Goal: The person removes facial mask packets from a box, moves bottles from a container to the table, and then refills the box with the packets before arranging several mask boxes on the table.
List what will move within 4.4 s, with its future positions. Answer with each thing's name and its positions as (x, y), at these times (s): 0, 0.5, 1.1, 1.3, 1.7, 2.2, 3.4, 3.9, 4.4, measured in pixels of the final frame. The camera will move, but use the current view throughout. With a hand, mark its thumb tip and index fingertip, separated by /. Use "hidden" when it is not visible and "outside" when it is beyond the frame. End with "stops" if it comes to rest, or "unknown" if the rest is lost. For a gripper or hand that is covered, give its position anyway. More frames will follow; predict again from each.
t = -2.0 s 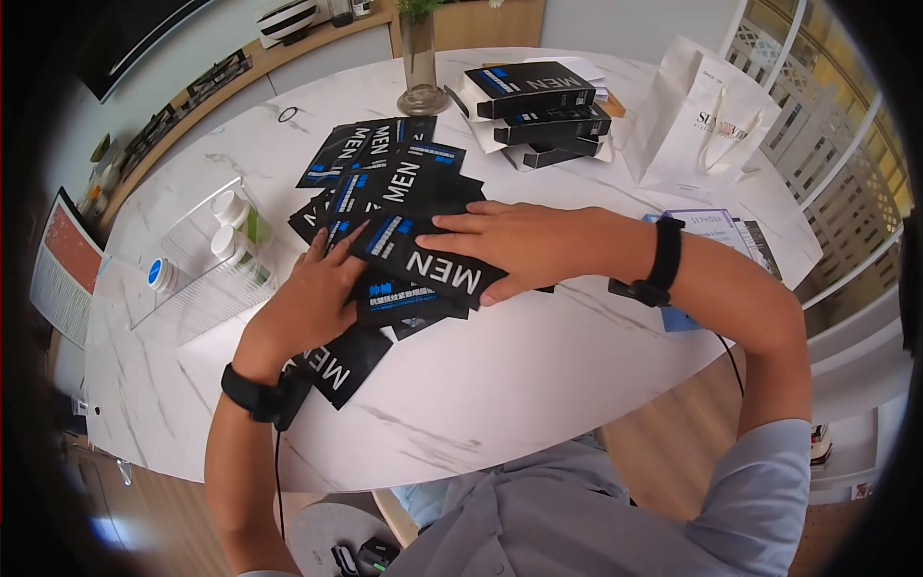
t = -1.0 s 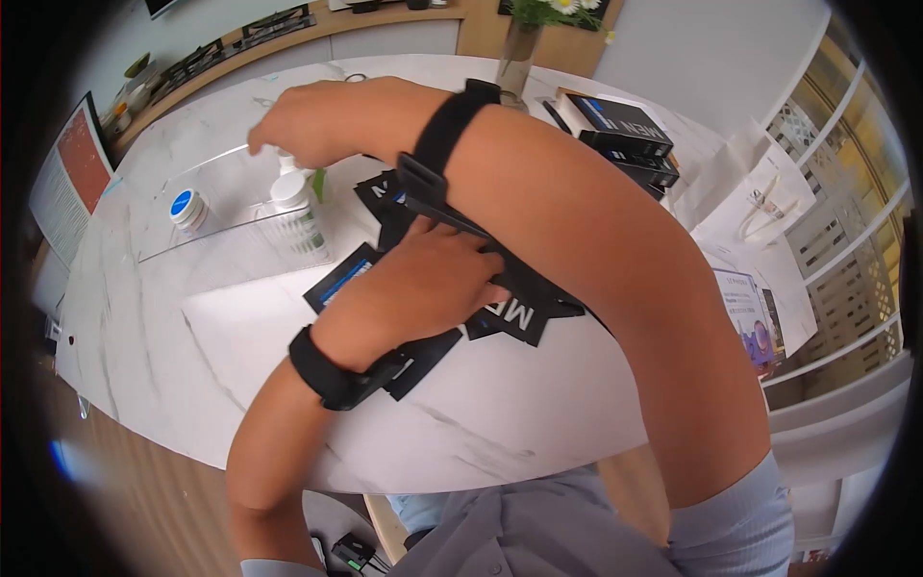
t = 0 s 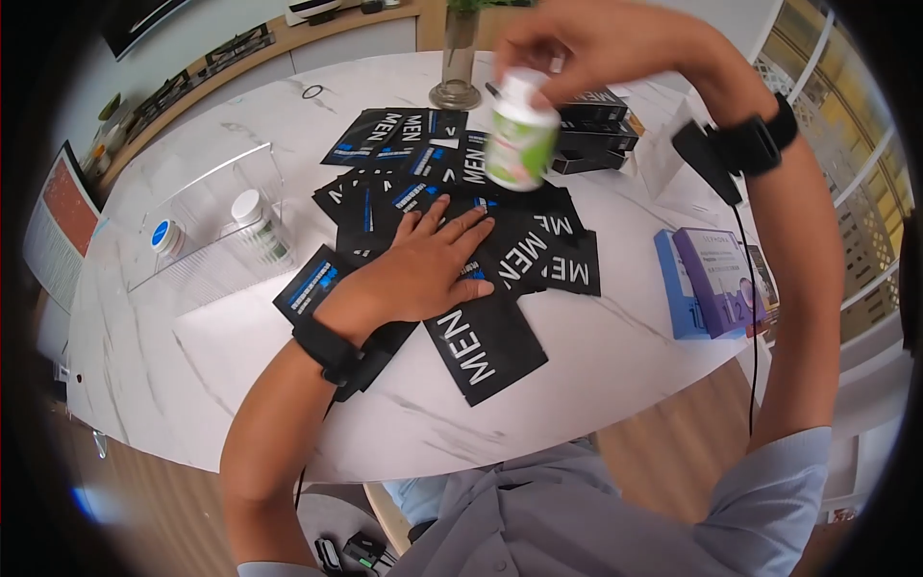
white bottle with light green label: (521, 133) (636, 209) (654, 211) stops
white bottle with dark green label: (261, 226) (261, 226) (261, 226) (261, 226) (264, 234) hidden hidden (627, 190) (627, 190)
bottle with blue-topped cap: (169, 238) (169, 238) (169, 238) (169, 238) (169, 238) (169, 238) (169, 238) (171, 247) (503, 117)
black MEN mask packet: (480, 336) (466, 274) stops
pile of black MEN mask packets: (440, 238) (442, 229) (442, 227) (431, 254) stops
left hand: (485, 286)/(482, 219) (450, 227)/(410, 178) (450, 234)/(442, 190) (442, 265)/(446, 217) (424, 282)/(435, 230) unknown
right hand: (542, 105)/(518, 78) (660, 202)/(647, 177) (564, 153)/(551, 131) (302, 145)/(298, 136) (249, 220)/(249, 196) unknown

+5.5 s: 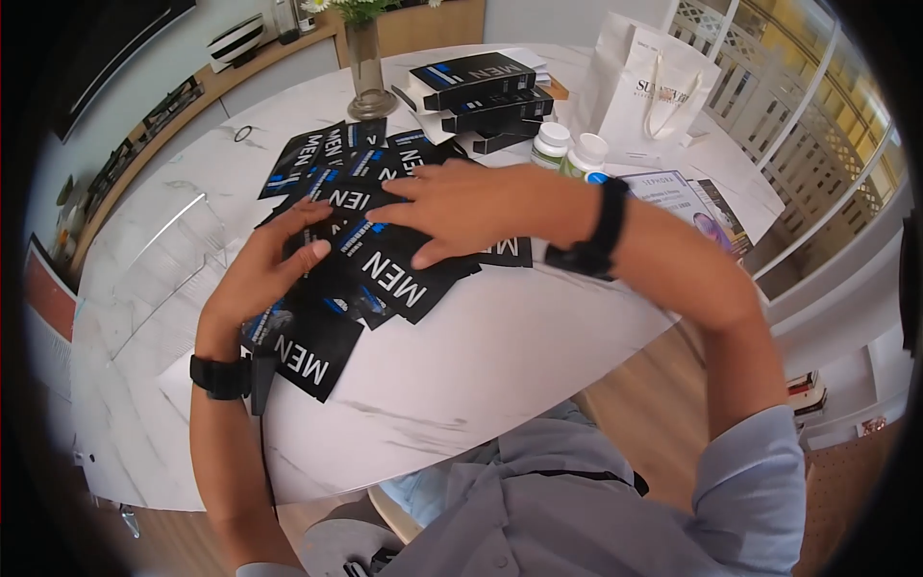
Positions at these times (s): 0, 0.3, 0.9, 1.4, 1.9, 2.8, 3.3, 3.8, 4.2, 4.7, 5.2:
black MEN mask packet: (397, 270) (376, 254) (359, 240) (381, 255) stops
left hand: (330, 256)/(331, 218) (341, 300)/(324, 224) (335, 325)/(299, 272) (323, 166)/(325, 165) (331, 195)/(341, 190) unknown
right hand: (424, 256)/(383, 208) (379, 253)/(347, 195) (388, 273)/(352, 206) (310, 139)/(305, 146) (349, 184)/(339, 178) unknown

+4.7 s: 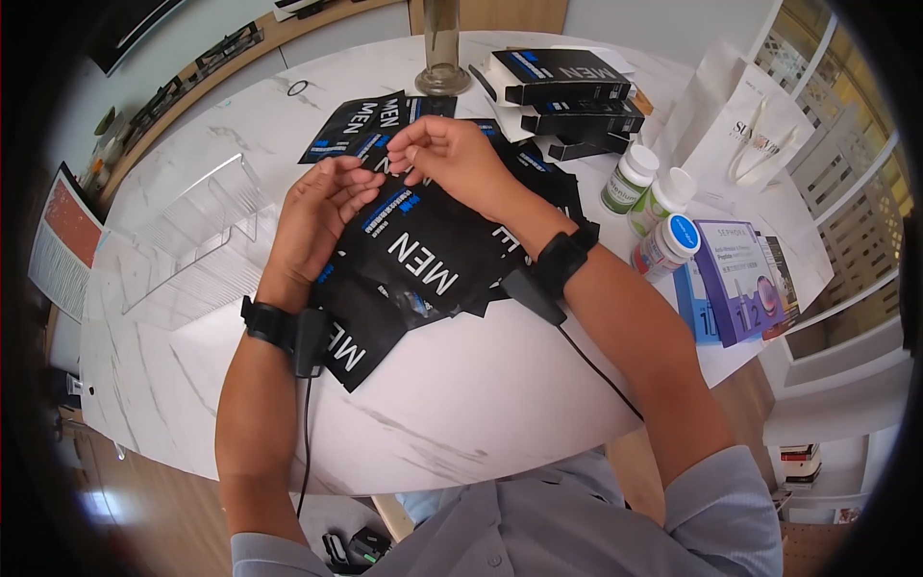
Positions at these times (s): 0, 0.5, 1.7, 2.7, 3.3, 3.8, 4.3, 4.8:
white bottle with light green label: (660, 201) (660, 201) (659, 204) (367, 183) (227, 198) (237, 212) (234, 215) (236, 207)
left hand: (331, 162)/(360, 162) (320, 159)/(347, 167) (378, 191)/(382, 173) unknown
right hand: (401, 152)/(391, 149) (402, 237)/(390, 181) (663, 183)/(665, 155) unknown

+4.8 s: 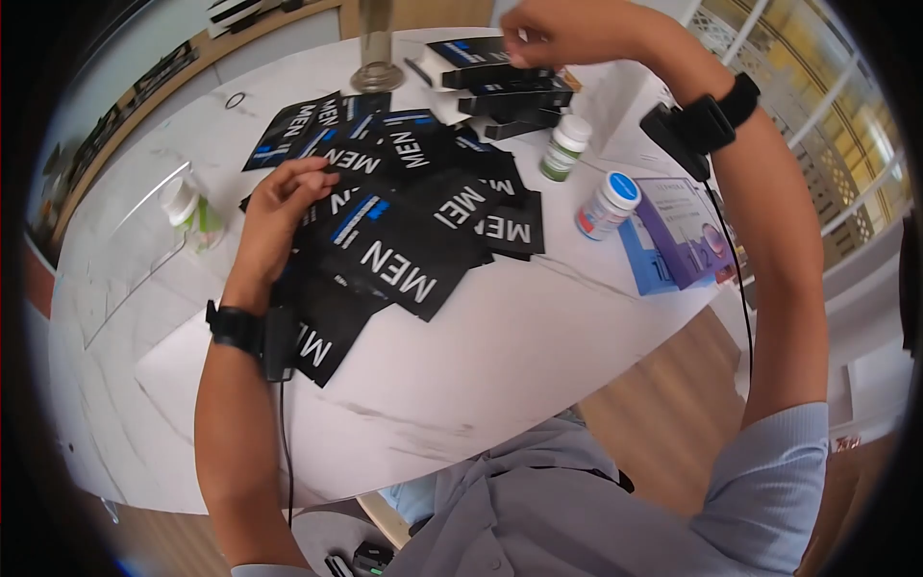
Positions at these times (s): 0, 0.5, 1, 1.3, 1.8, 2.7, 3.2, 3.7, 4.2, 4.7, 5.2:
white bottle with dark green label: (564, 149) (560, 147) (168, 140) (154, 207) (174, 232) (193, 255) stops
bottle with blue-topped cap: (607, 206) (607, 206) (607, 206) (607, 206) (607, 206) (607, 206) (607, 206) (603, 207) (242, 70) (101, 289) (116, 297)
left hand: (320, 178)/(326, 164) (320, 179)/(326, 166) (318, 180)/(325, 166) (317, 179)/(324, 166) (315, 185)/(321, 170) (312, 189)/(313, 169) (316, 185)/(323, 167) (321, 180)/(328, 165) (319, 182)/(325, 166) (281, 197)/(283, 170) (292, 190)/(291, 165)
right hand: (514, 63)/(513, 48) (574, 133)/(558, 111) (153, 117)/(145, 107) (135, 186)/(122, 178) (159, 216)/(143, 208) (186, 250)/(163, 245) (182, 181)/(174, 161) (628, 223)/(607, 186) (237, 66)/(222, 45) (91, 292)/(80, 277) (116, 311)/(106, 293)

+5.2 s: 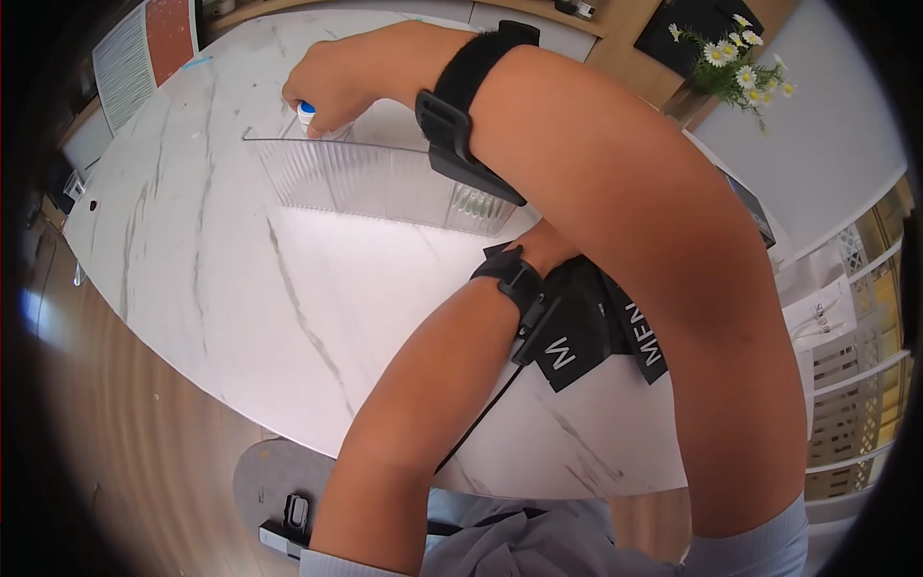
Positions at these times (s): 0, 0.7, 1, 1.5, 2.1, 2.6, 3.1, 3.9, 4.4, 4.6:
black MEN mask box: hidden hidden hidden (755, 221) (731, 199) (626, 168) (624, 166) (594, 124) (607, 127) (609, 134)
black MEN mask packet: (646, 329) (646, 329) (646, 329) (646, 329) (646, 329) (646, 329) (646, 329) (649, 325) (805, 183) (790, 179)
left hand: (628, 215)/(624, 189) (627, 211)/(624, 189) (628, 215)/(630, 205) (633, 219)/(633, 208) (633, 219)/(631, 203) (599, 131)/(626, 156) (642, 192)/(624, 168) (583, 141)/(593, 142) (603, 143)/(607, 144) (603, 146)/(608, 147)
right hand: (316, 138)/(308, 108) (330, 107)/(302, 90) (612, 40)/(589, 24) (726, 224)/(729, 203) (752, 157)/(749, 151) (723, 110)/(720, 99) (718, 123)/(717, 126) (647, 288)/(641, 243) (809, 195)/(804, 186) (792, 190)/(788, 180)

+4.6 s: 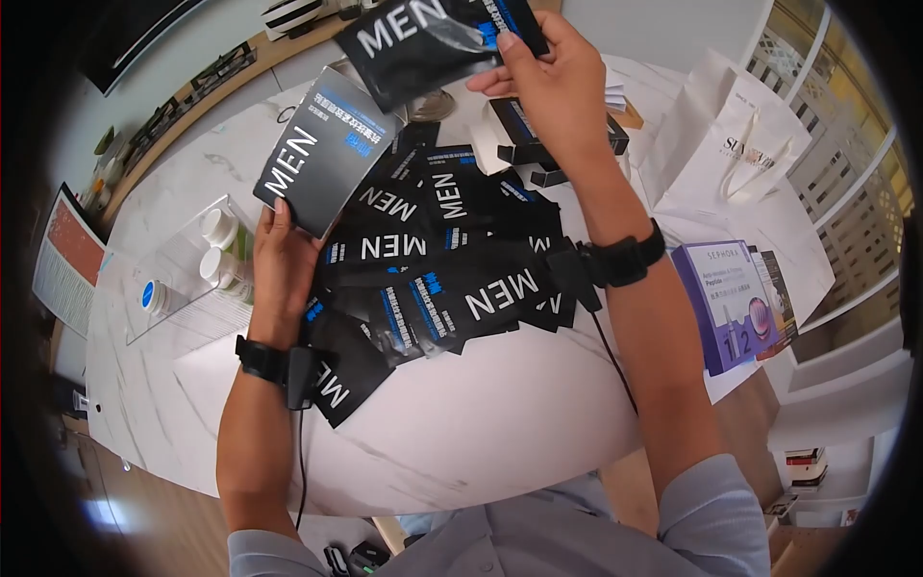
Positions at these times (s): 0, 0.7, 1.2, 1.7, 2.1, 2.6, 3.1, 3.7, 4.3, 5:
black MEN mask box: (325, 151) (329, 155) (336, 158) (339, 159) (341, 160) (341, 162) (321, 153) (321, 153) (328, 156) (329, 156)
black MEN mask packet: (437, 40) (429, 61) (427, 79) (410, 91) (396, 108) hidden hidden hidden hidden hidden
black MEN mask packet: (457, 185) (457, 185) (457, 185) (457, 185) (457, 185) (457, 185) (457, 191) (451, 183) (455, 81) (485, 44)
right hand: (510, 36)/(502, 29) (495, 54)/(489, 52) (474, 72)/(469, 67) (460, 91)/(463, 55) (434, 114)/(420, 90) (429, 127)/(404, 117) (436, 222)/(417, 189) (425, 216)/(436, 201) (484, 43)/(494, 54) (539, 31)/(538, 8)

